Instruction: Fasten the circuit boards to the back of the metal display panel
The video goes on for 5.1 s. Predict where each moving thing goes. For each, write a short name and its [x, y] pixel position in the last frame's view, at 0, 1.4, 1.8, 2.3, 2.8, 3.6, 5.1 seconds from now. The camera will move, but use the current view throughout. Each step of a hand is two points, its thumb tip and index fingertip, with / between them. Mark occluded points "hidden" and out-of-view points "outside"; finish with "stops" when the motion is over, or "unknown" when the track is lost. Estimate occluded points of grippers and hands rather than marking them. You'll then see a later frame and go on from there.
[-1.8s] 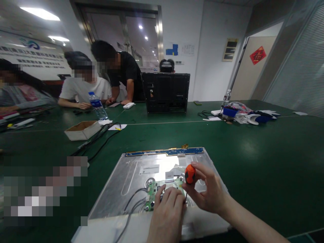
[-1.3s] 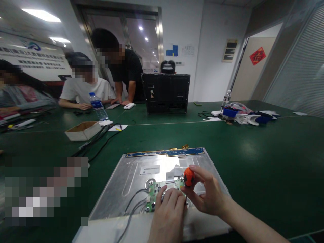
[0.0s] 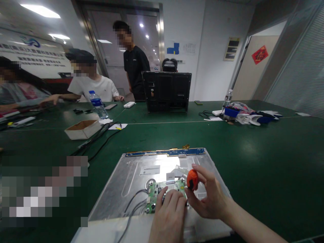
right hand: [190, 188]/[192, 168] [192, 191]/[189, 171] stops

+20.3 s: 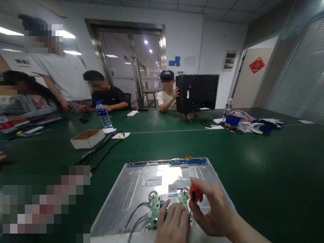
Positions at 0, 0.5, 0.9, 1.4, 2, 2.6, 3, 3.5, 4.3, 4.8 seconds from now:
left hand: [183, 213]/[187, 216] [183, 214]/[187, 215] [181, 214]/[187, 217] [182, 215]/[188, 217] [181, 215]/[189, 217] [185, 220]/[189, 218] [184, 218]/[189, 216] [183, 218]/[190, 215] stops

